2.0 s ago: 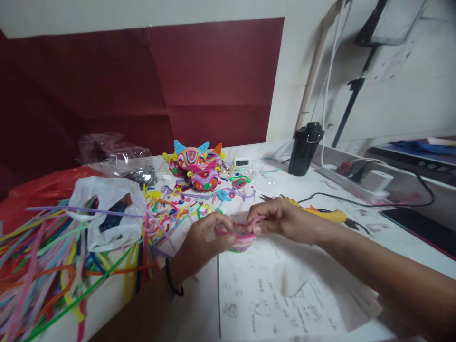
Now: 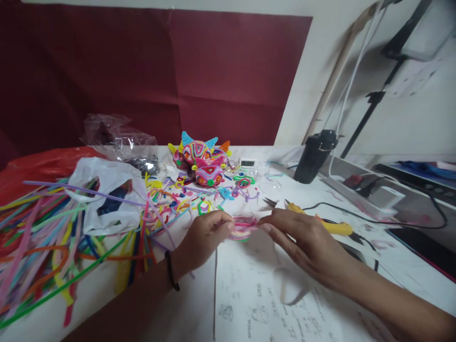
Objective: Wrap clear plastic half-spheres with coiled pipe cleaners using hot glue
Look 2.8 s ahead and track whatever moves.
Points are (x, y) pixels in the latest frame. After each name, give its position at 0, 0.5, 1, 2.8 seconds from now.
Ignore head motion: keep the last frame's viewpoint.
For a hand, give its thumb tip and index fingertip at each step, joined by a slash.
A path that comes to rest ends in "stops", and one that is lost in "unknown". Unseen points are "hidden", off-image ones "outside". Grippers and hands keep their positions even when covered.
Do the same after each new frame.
short pink pipe cleaner: (253, 226) (256, 267) (271, 260) (271, 260)
right hand: (264, 227)/(259, 236) (260, 261)/(251, 255) (342, 238)/(313, 218) (314, 250)/(300, 229)

